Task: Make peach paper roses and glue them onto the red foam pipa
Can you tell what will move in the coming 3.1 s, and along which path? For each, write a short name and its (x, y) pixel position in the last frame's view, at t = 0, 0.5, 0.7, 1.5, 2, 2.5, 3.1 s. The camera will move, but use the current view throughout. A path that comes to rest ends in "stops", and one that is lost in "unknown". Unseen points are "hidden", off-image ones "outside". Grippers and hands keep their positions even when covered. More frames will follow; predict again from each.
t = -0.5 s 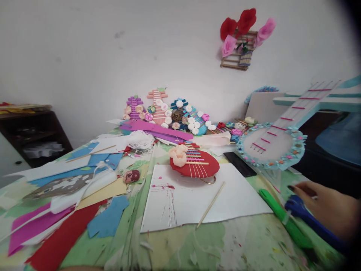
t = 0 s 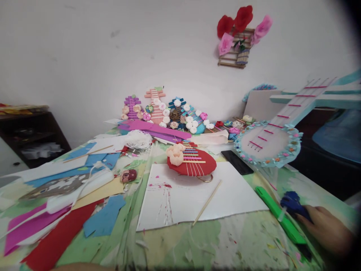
blue hot glue gun: (296, 206) (249, 173) (227, 157) (201, 165) stops

